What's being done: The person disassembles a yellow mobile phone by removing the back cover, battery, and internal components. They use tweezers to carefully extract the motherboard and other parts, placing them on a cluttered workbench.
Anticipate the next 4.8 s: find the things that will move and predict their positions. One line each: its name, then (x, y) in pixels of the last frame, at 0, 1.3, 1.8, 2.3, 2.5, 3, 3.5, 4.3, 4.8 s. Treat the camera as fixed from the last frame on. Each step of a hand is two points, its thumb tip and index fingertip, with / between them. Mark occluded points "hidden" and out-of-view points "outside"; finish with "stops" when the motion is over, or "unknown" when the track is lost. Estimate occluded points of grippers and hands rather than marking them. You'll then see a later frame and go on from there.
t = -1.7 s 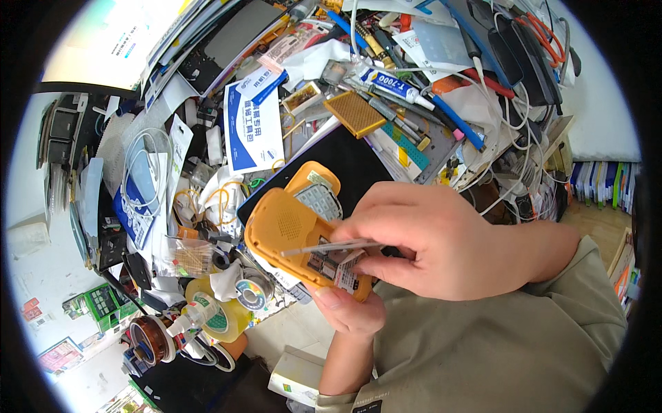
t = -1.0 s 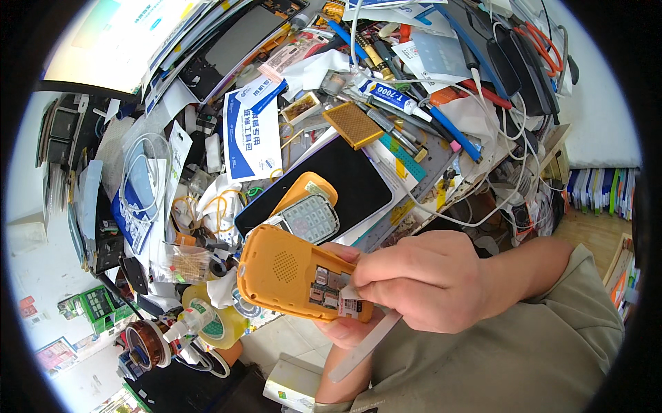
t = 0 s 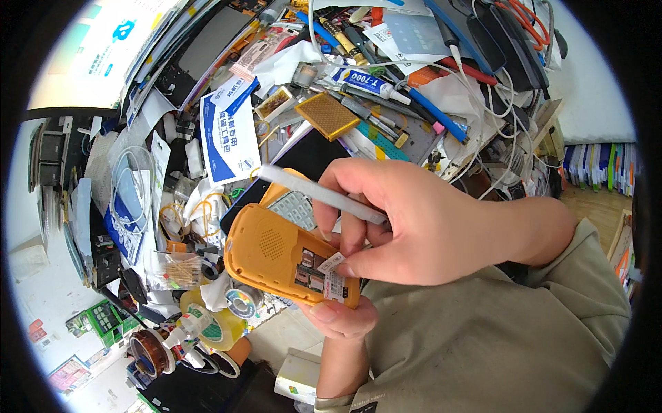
yellow phone housing: (290, 258) (332, 234) (323, 239) (315, 239) (311, 240) (313, 246) (311, 266) (256, 277) (265, 257)
metal tweezers: (326, 195) (375, 327) (348, 310) (322, 323) (317, 334) (329, 344) (312, 165) (341, 206) (400, 182)
small white printed label: (333, 277) (322, 287) (316, 296) (309, 300) (303, 305) (291, 312) (257, 292) (312, 172) (316, 171)
phone motherboard with screen: (310, 269) (335, 246) (323, 259) (313, 265) (311, 268) (312, 273) (319, 291) (267, 290) (280, 272)
left hand: (313, 306)/(290, 227) (295, 266)/(354, 222) (279, 285)/(355, 240) (269, 295)/(346, 238) (267, 300)/(339, 237) (260, 313)/(321, 247) (262, 306)/(350, 245) (234, 308)/(271, 247) (244, 294)/(283, 221)
right hand: (349, 267)/(335, 228) (366, 265)/(348, 273) (355, 274)/(340, 281) (350, 310)/(334, 290) (341, 315)/(322, 296) (328, 293)/(309, 297) (296, 265)/(286, 247) (365, 177)/(330, 175) (359, 199)/(335, 179)

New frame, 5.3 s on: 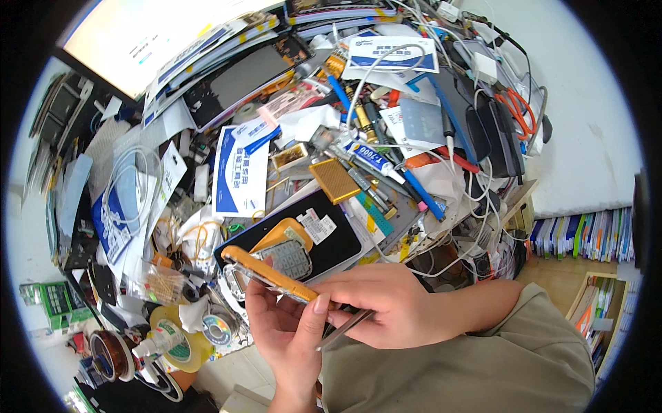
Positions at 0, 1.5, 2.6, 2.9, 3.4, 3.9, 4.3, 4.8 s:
yellow phone housing: (271, 276) (264, 324) (269, 317) (269, 316) (261, 311) (262, 310) (266, 310) (270, 307)
metal tweezers: (346, 326) hidden (430, 101) (416, 61) (470, 171) (407, 254) (388, 339) (383, 332)
phone motherboard with screen: hidden (266, 325) (270, 318) (270, 319) (263, 312) (264, 311) (268, 313) (271, 312)
white cleaning cloth: (440, 182) (440, 182) (383, 188) (370, 184) stops
orange and white wipe sachets: (418, 161) (418, 161) (423, 170) (413, 176) stops
left hand: (318, 297)/(270, 264) (220, 336)/(259, 287) (233, 325)/(270, 277) (230, 324)/(268, 277) (208, 325)/(266, 264) (208, 319)/(266, 263) (210, 318)/(275, 265) (223, 305)/(282, 268)
right hand: (332, 319)/(313, 290) (413, 119)/(406, 113) (436, 132)/(441, 134) (443, 94)/(440, 90) (453, 199)/(445, 186) (417, 253)/(381, 244) (367, 347)/(347, 335) (368, 342)/(350, 332)

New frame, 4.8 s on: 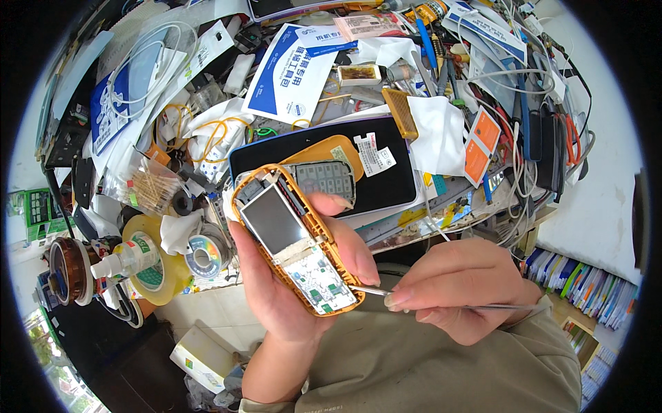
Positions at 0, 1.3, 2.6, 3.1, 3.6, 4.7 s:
yellow phone housing: (298, 240) (287, 242) (282, 258) (291, 254) (297, 256) (300, 247)
metal tweezers: (440, 303) (399, 321) (324, 279) (466, 270) (457, 295) (527, 252)
phone motherboard with screen: (297, 246) (294, 233) (291, 256) (293, 260) (299, 264) (305, 249)
left hand: (229, 224)/(330, 190) (220, 271)/(275, 180) (221, 303)/(278, 193) (205, 265)/(312, 182) (214, 263)/(316, 191) (221, 262)/(303, 175)
right hand: (412, 311)/(403, 295) (368, 312)/(356, 293) (356, 289)/(354, 248) (436, 294)/(430, 273) (419, 296)/(413, 281) (485, 258)/(439, 273)

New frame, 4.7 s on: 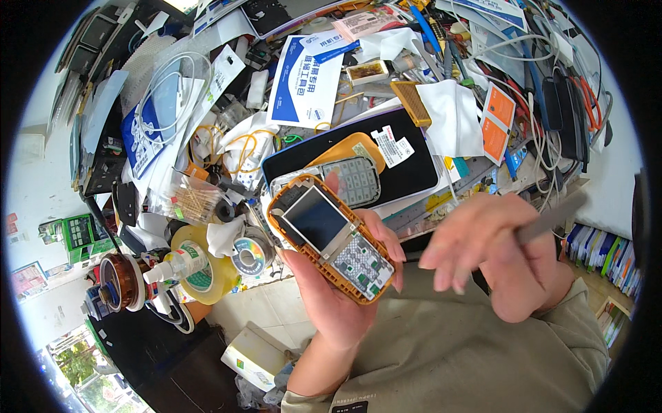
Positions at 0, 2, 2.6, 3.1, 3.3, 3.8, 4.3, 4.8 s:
yellow phone housing: (331, 239) (358, 248) (351, 256) (361, 283) (365, 288) (371, 297) stops
metal tweezers: (538, 225) (405, 96) (414, 120) (447, 173) (456, 179) (458, 189) (456, 194) (454, 194)
phone motherboard with screen: (335, 241) (379, 175) (360, 183) (373, 216) (379, 223) (386, 235) (392, 240) (394, 239)
left hand: (260, 257)/(329, 174) (303, 204)/(399, 190) (295, 214)/(390, 191) (297, 248)/(405, 226) (300, 254)/(411, 238) (300, 260)/(416, 260) (314, 266)/(408, 232) (314, 264)/(403, 223)
right hand: (495, 235)/(453, 252) (383, 139)/(370, 140) (406, 193)/(347, 125) (423, 251)/(358, 160) (431, 256)/(364, 166) (439, 260)/(370, 178) (441, 261)/(379, 179) (436, 255)/(378, 174)

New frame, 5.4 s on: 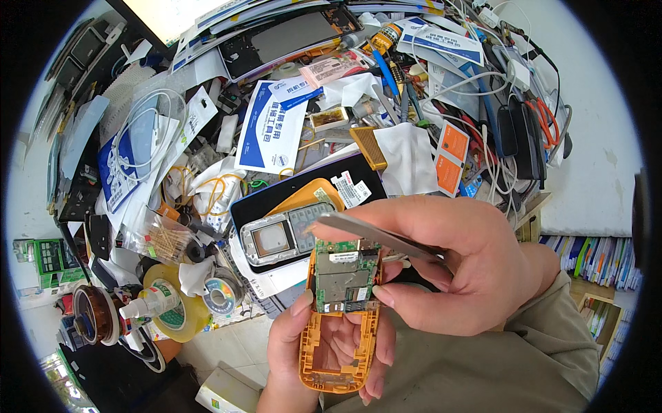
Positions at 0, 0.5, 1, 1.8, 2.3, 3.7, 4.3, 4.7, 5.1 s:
yellow phone housing: (338, 328) (340, 327) (349, 322) (352, 316) (356, 314) (358, 334) (355, 337) (355, 342) (358, 345)
metal tweezers: (383, 236) (381, 237) (375, 238) (370, 235) (372, 238) (398, 242) (399, 236) (407, 232) (410, 236)
phone motherboard with screen: (346, 275) (346, 275) (353, 272) (350, 264) (353, 263) (362, 288) (358, 289) stops
left hand: (275, 300)/(374, 273) (277, 300)/(374, 259) (289, 290)/(383, 271) (285, 268)/(387, 284) (287, 269)/(382, 279) (300, 294)/(392, 282) (284, 297)/(388, 284) (293, 292)/(386, 326) (296, 302)/(394, 357)
right hand: (389, 288)/(328, 223) (390, 292)/(325, 219) (378, 293)/(324, 215) (380, 292)/(321, 215) (384, 286)/(321, 212) (399, 294)/(353, 231) (400, 297)/(353, 223) (401, 289)/(360, 225) (398, 290)/(359, 231)

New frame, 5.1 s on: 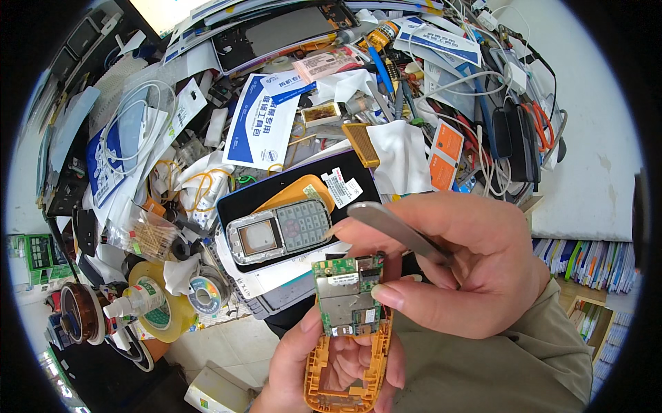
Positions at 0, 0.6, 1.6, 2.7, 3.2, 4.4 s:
yellow phone housing: (349, 349) (353, 351) (358, 349) (354, 346) (353, 345) (349, 335)
metal tweezers: (405, 235) (419, 235) (429, 230) (421, 228) (419, 228) (415, 222)
phone motherboard with screen: (348, 295) (355, 299) (363, 296) (358, 293) (357, 292) (354, 280)
left hand: (283, 303)/(386, 361) (287, 306)/(391, 345) (291, 303)/(396, 331) (293, 306)/(389, 325) (290, 301)/(391, 323) (275, 293)/(379, 286)
right hand: (392, 293)/(351, 229) (401, 289)/(364, 236) (407, 285)/(370, 231) (402, 286)/(364, 226) (399, 283)/(363, 227) (401, 273)/(367, 219)

